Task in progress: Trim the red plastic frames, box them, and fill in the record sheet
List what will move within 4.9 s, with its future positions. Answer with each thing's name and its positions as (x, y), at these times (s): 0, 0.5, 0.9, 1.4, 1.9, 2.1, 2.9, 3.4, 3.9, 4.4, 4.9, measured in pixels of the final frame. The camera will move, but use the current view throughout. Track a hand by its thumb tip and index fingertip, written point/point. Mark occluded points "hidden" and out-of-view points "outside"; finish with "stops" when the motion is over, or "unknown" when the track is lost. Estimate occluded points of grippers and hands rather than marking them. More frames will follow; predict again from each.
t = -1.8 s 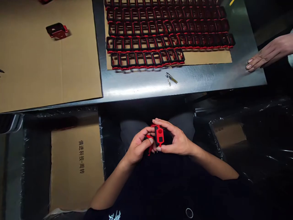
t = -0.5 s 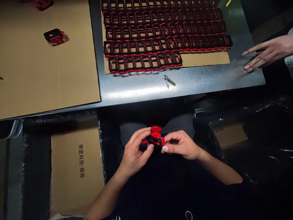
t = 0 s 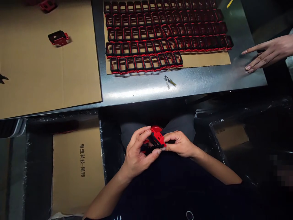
red and black plastic frame: (154, 142) (155, 143) (155, 141) (156, 140) (156, 138) (156, 137) (153, 141) (157, 148) (157, 148) (154, 146) (153, 144)
left hand: (158, 148)/(153, 130) (160, 147)/(152, 131) (159, 150)/(150, 137) (161, 143)/(153, 129) (161, 140)/(152, 133) (160, 140)/(152, 132) (161, 154)/(151, 130) (163, 154)/(154, 141) (163, 152)/(156, 141) (162, 156)/(151, 135) (160, 151)/(151, 130)
right hand: (160, 150)/(158, 147) (161, 154)/(158, 148) (166, 145)/(161, 145) (162, 132)/(162, 143) (166, 127)/(164, 143) (168, 128)/(163, 140) (164, 148)/(160, 146) (159, 145)/(158, 145) (162, 144)/(157, 149) (172, 132)/(166, 129) (157, 147)/(161, 152)

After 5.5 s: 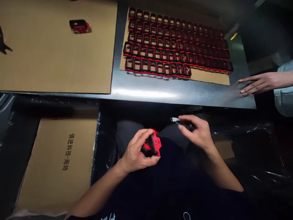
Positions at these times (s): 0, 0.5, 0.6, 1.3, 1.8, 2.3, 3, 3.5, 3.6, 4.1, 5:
red and black plastic frame: (152, 144) (160, 147) (160, 148) (159, 148) (157, 148) (149, 148) (158, 143) (158, 143) (157, 142) (157, 140) (157, 139)
metal nail clippers: (179, 121) (172, 151) (172, 151) (171, 152) (169, 152) (183, 93) stops
left hand: (159, 154)/(155, 130) (162, 156)/(162, 135) (161, 155)/(161, 135) (163, 159)/(161, 136) (161, 158)/(158, 138) (158, 161)/(145, 139) (158, 150)/(160, 130) (156, 151)/(160, 130) (156, 151)/(159, 131) (158, 147)/(157, 133) (159, 146)/(158, 126)
right hand: (178, 123)/(177, 117) (172, 158)/(168, 158) (171, 158)/(168, 158) (170, 160)/(166, 158) (170, 158)/(164, 157) (181, 97)/(185, 92) (165, 147)/(162, 142) (160, 149)/(160, 143) (160, 148)/(161, 143) (159, 148)/(159, 145) (170, 136)/(166, 136)

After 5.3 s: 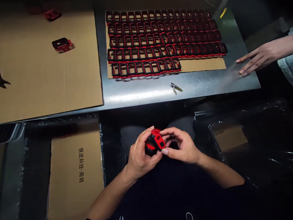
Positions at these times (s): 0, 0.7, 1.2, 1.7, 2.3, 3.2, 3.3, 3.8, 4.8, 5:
red and black plastic frame: (156, 141) (155, 142) (156, 142) (154, 140) (71, 133) hidden hidden hidden hidden hidden
red and black plastic frame: hidden hidden hidden hidden hidden hidden hidden (90, 139) (161, 141) (162, 142)
left hand: (161, 148)/(152, 130) (157, 146)/(141, 141) (165, 150)/(142, 132) (160, 147)/(148, 124) (78, 130)/(74, 133) (81, 131)/(75, 133) (82, 131)/(77, 132) (87, 128)/(90, 130) (162, 151)/(161, 126) (163, 150)/(160, 127)
right hand: (161, 151)/(159, 134) (160, 149)/(156, 134) (163, 143)/(155, 141) (160, 141)/(155, 137) (154, 142)/(155, 136) (154, 141)/(155, 135) (154, 141)/(155, 136) (154, 141)/(155, 137) (161, 153)/(162, 144) (166, 153)/(161, 142)

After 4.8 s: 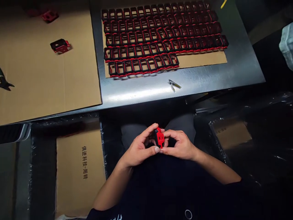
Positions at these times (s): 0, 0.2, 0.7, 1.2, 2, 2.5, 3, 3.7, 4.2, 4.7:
red and black plastic frame: (159, 138) (159, 139) (159, 138) (155, 136) (153, 140) (154, 139) (156, 141) (154, 139) (154, 137) (151, 146)
left hand: (159, 148)/(158, 124) (161, 148)/(158, 124) (159, 147)/(160, 126) (159, 148)/(150, 123) (158, 146)/(140, 126) (156, 143)/(140, 143) (160, 148)/(139, 148) (160, 146)/(141, 124) (151, 145)/(158, 130) (159, 159)/(145, 137)
right hand: (158, 150)/(160, 141) (164, 151)/(159, 139) (166, 130)/(160, 141) (160, 146)/(157, 146) (161, 143)/(156, 135) (156, 146)/(153, 137) (162, 142)/(156, 141) (160, 141)/(157, 135) (157, 146)/(154, 141) (164, 140)/(159, 135)

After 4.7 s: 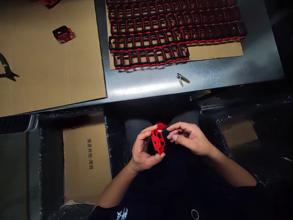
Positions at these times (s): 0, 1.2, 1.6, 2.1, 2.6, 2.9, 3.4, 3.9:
red and black plastic frame: (157, 142) (162, 148) (162, 147) (162, 147) (154, 145) (153, 145) (161, 152) (160, 151)
metal nail clippers: (183, 79) (183, 79) (183, 79) (183, 79) (184, 77) (187, 109) (174, 156) (171, 155)
left hand: (165, 156)/(152, 133) (166, 156)/(160, 145) (167, 156)/(162, 145) (167, 158)/(160, 144) (161, 158)/(149, 135) (162, 159)/(151, 135) (165, 163)/(161, 140) (166, 163)/(159, 139)
right hand: (170, 137)/(165, 132) (165, 144)/(163, 148) (165, 145)/(163, 148) (166, 145)/(164, 148) (182, 83)/(190, 78) (189, 110)/(192, 106) (179, 162)/(173, 154) (173, 163)/(171, 162)

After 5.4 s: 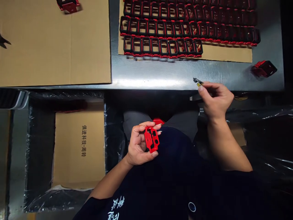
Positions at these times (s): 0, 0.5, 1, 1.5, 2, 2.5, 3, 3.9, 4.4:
red and black plastic frame: (151, 139) (158, 135) (161, 132) (165, 134) (160, 130) (142, 126) (79, 106) hidden hidden
metal nail clippers: (198, 83) (200, 71) stops
left hand: (158, 155)/(148, 130) (164, 147)/(155, 124) (162, 140)/(152, 119) (166, 142)/(154, 128) (164, 140)/(158, 116) (148, 127)/(143, 118) (88, 107)/(84, 106) (88, 102)/(90, 99) (168, 122)/(166, 117)
right hand: (199, 88)/(201, 86) (176, 119)/(171, 118) (163, 143)/(159, 130) (167, 136)/(162, 130) (166, 132)/(160, 129) (144, 135)/(140, 125) (162, 128)/(162, 122) (183, 116)/(180, 116) (261, 69)/(267, 64)

